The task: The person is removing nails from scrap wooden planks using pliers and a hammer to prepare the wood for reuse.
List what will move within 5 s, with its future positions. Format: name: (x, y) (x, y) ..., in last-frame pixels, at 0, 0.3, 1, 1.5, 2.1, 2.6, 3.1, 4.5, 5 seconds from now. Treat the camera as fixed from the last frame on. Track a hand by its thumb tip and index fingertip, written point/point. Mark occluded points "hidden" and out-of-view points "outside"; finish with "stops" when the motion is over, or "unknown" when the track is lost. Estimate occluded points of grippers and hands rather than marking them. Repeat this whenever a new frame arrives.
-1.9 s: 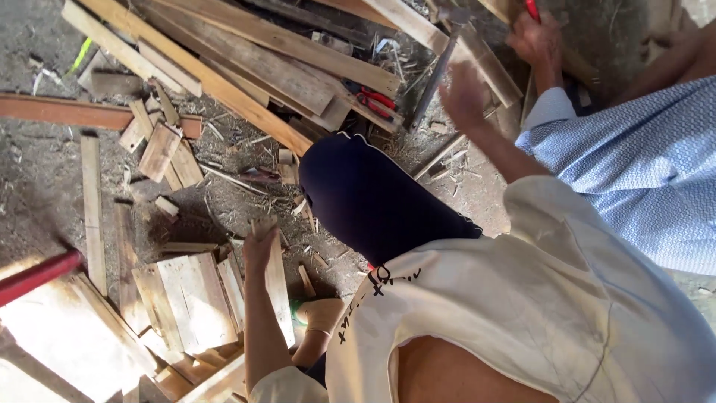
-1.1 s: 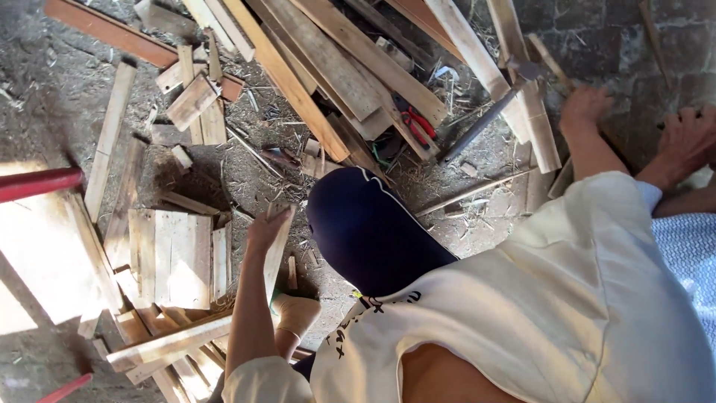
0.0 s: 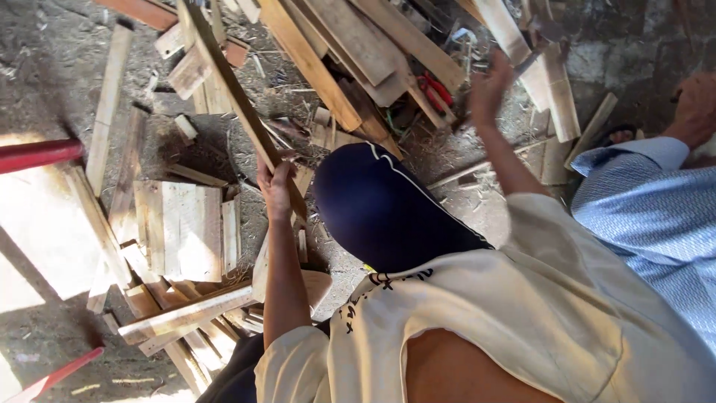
weathered brown wooden plank: (242, 109) (234, 138) (148, 304) (133, 360) (115, 344) (118, 333) (126, 325) (131, 323) (125, 339)
claw hammer with dark handle: (519, 67) (497, 75) (355, 90) (85, 301) (109, 291) (97, 293) (85, 297) (81, 306) (86, 309)
left hand: (287, 165)/(278, 145) (285, 180)/(288, 176) (178, 334)/(175, 320) (167, 363)/(180, 344) (177, 340)/(156, 335) (186, 323)/(151, 325) (195, 319)/(156, 319) (204, 318)/(164, 319) (176, 340)/(182, 318)
right hand: (476, 79)/(495, 53) (503, 76)/(498, 77) (381, 95)/(383, 89) (149, 251)/(136, 245) (168, 256)/(152, 252) (159, 256)/(142, 253) (145, 253)/(121, 253) (143, 268)/(139, 263) (139, 272)/(139, 264)

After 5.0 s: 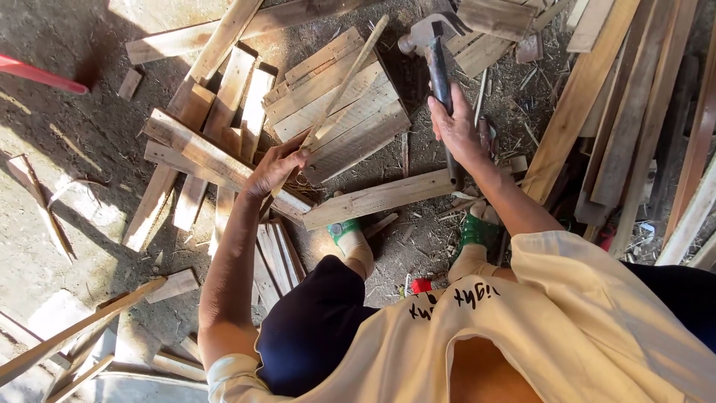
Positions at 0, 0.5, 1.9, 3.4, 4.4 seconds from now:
weathered brown wooden plank: (329, 110) (327, 134) (333, 106) (335, 105) (339, 107)
claw hammer with dark handle: (440, 84) (433, 86) (418, 73) (408, 78) (437, 71)
left hand: (310, 152)/(311, 136) (304, 161)/(333, 162) (318, 162)/(298, 118) (313, 158)/(302, 115) (312, 159)/(301, 112)
right hand: (429, 96)/(430, 89) (423, 101)/(424, 93) (416, 99)/(422, 75) (409, 99)/(418, 75) (432, 89)/(439, 62)

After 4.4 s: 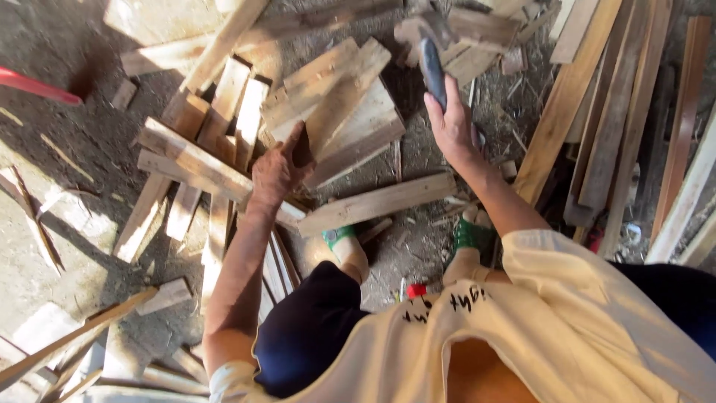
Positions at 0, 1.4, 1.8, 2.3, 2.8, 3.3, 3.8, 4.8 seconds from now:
weathered brown wooden plank: (335, 110) (337, 101) (336, 105) (325, 113) (319, 128) (392, 136) (358, 124) (383, 169)
claw hammer with dark handle: (433, 74) (430, 83) (417, 74) (439, 85) (454, 165) (468, 159) stops
left hand: (308, 162)/(297, 115) (316, 158)/(302, 117) (318, 160)/(303, 120) (317, 165)/(307, 132) (291, 156)/(329, 166) (358, 183)/(374, 185) (300, 184)/(316, 168) (340, 157)/(363, 159)
right hand: (427, 91)/(434, 64) (421, 106)/(429, 89) (406, 95)/(420, 75) (431, 107)/(438, 98) (446, 155)/(458, 163) (409, 139)/(402, 137) (477, 160)/(473, 157) (463, 138)/(471, 134)

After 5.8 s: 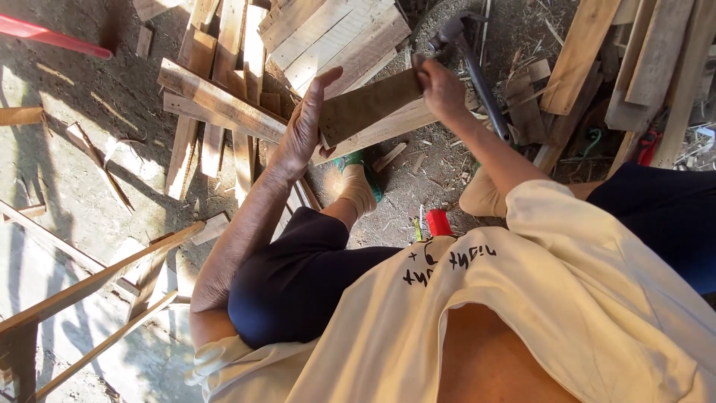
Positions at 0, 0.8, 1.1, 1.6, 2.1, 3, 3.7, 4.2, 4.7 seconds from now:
weathered brown wooden plank: (367, 105) (385, 105) (401, 98) (381, 103) (389, 110) (382, 108) (387, 118) (401, 102) (393, 108)
small knife with reddish handle: (420, 72) (432, 68) (353, 103) (405, 78) (422, 61) (437, 55) (439, 68) (474, 51) (463, 51)
left hand: (312, 86)/(342, 71) (327, 99)/(345, 70) (336, 95)/(344, 65) (333, 91)/(344, 64) (344, 109)/(348, 71) (353, 131)/(346, 114) (359, 134)/(348, 133) (351, 121)/(340, 123) (351, 128)/(339, 129)
right hand: (420, 70)/(421, 73) (425, 78)/(426, 84) (360, 118)/(359, 117) (400, 91)/(400, 86) (417, 62)/(422, 79) (421, 68)/(427, 73) (425, 76)/(430, 81) (449, 59)/(451, 66) (443, 63)/(445, 71)

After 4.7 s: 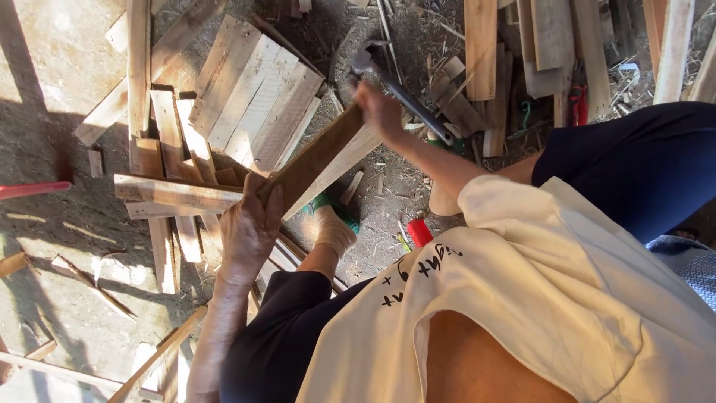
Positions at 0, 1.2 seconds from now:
weathered brown wooden plank: (313, 157) (315, 173)
small knife with reddish handle: (357, 85) (289, 164)
left hand: (281, 189)/(273, 193) (298, 196)/(291, 201)
right hand: (356, 94)/(361, 99) (309, 158)/(308, 159)

